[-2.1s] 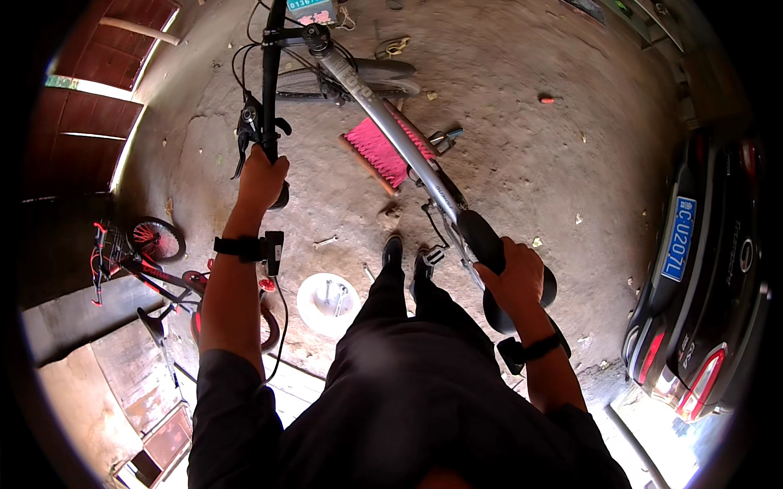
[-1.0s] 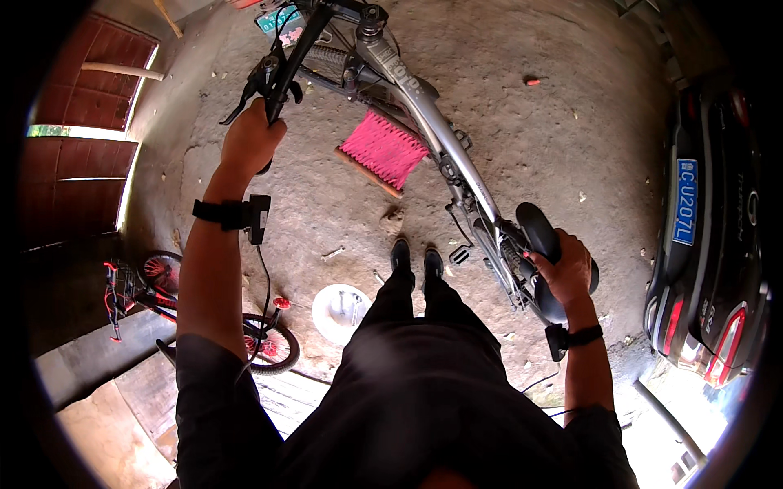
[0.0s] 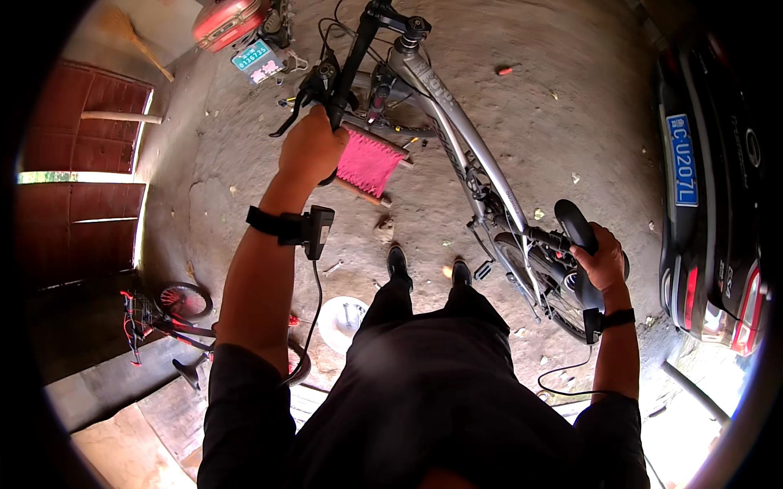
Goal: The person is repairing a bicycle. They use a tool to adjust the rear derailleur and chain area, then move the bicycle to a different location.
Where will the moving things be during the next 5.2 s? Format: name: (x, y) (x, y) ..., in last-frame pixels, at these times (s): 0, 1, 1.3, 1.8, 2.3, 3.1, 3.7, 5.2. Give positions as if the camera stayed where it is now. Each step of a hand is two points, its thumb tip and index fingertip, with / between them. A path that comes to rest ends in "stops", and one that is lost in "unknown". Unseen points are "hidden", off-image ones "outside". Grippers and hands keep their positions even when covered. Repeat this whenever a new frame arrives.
silver-gray mountain bike: (476, 147) (597, 359) (596, 388) (586, 420) (574, 429) (442, 439) (311, 369) (131, 219)
left hand: (341, 129)/(323, 125) (536, 353)/(534, 343) (531, 417)/(528, 412) (536, 459)/(527, 457) (533, 459)/(522, 459) (369, 452)/(358, 446) (236, 370)/(228, 363) (111, 236)/(109, 233)
right hand: (576, 250)/(589, 228) (607, 409)/(621, 399) (605, 430)/(619, 421) (593, 454)/(606, 447) (589, 454)/(600, 449) (522, 451)/(535, 443) (440, 406)/(450, 395) (178, 253)/(175, 238)

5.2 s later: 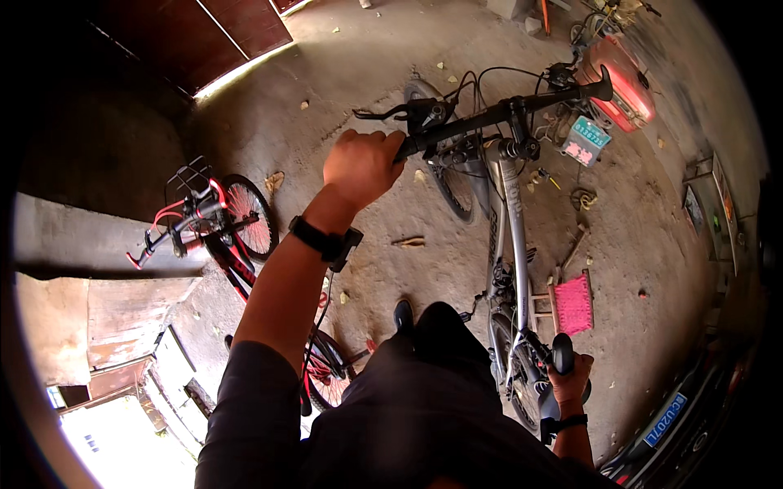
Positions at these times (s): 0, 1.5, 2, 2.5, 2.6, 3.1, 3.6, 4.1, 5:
silver-gray mountain bike: (515, 232) outside outside outside outside outside outside outside outside
red metal gate door with sliding bolt: (190, 37) (190, 37) (190, 37) (190, 37) (190, 37) (190, 37) (190, 37) (190, 37) outside
left hand: (401, 164)/(397, 149) outside outside outside outside outside outside outside outside
right hand: (549, 371)/(568, 359) outside outside outside outside outside stops

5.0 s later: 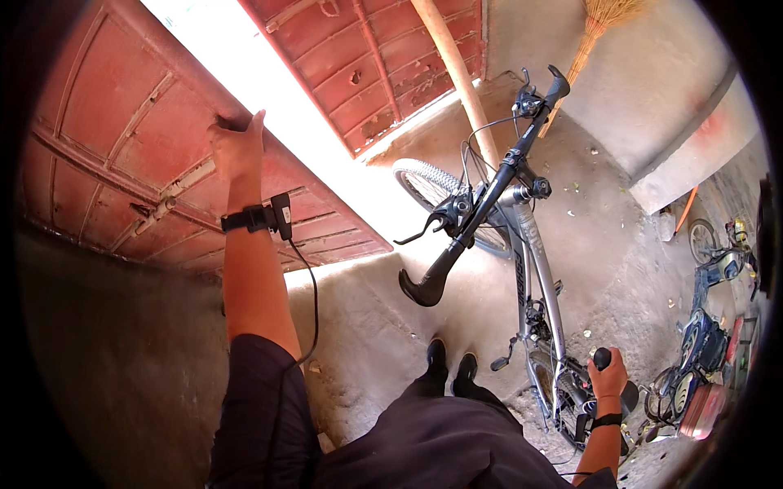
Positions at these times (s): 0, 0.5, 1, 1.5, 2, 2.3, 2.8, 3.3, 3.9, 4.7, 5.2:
silver-gray mountain bike: (538, 267) (539, 267) (541, 271) (547, 288) (553, 283) (553, 280) (549, 289) (526, 294) (375, 212) (235, 138) (203, 113)
red metal gate door with sliding bolt: (177, 189) (169, 185) (147, 208) (154, 303) (166, 338) (161, 349) (162, 356) stops
left hand: (262, 114)/(222, 129) (262, 118)/(221, 131) (247, 176)/(203, 184) (226, 358)/(191, 348) (237, 453)/(219, 460) (223, 473)/(218, 479) (440, 374)/(432, 364) (435, 325)/(422, 319) (291, 235)/(285, 233) (188, 164)/(185, 163) (172, 128)/(172, 126)
right hand: (590, 364)/(607, 352) (591, 365)/(608, 353) (591, 369)/(608, 358) (593, 379)/(609, 367) (597, 377)/(614, 364) (597, 377)/(614, 365) (594, 376)/(611, 364) (571, 389)/(589, 377) (466, 314)/(485, 298) (278, 176)/(283, 160) (230, 136)/(234, 125)

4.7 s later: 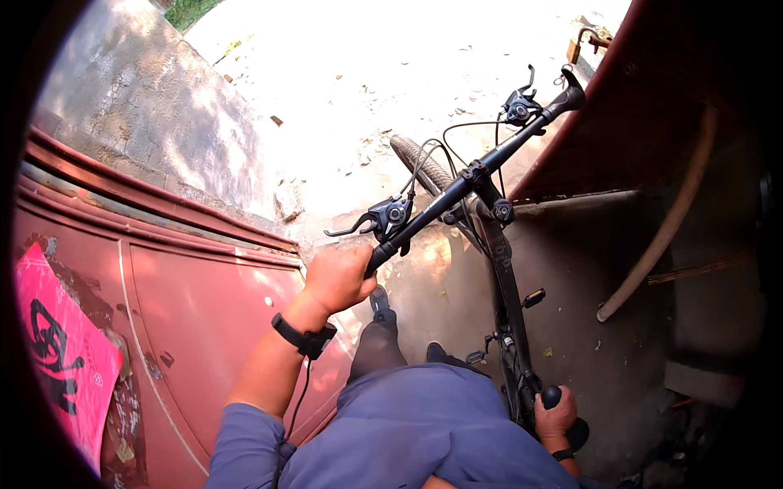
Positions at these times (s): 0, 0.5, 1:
silver-gray mountain bike: (507, 287) (400, 95) (379, 6)
left hand: (372, 272)/(363, 264) (301, 67)/(302, 63) outside
right hand: (537, 398)/(558, 388) (471, 231)/(492, 218) (433, 70)/(448, 62)

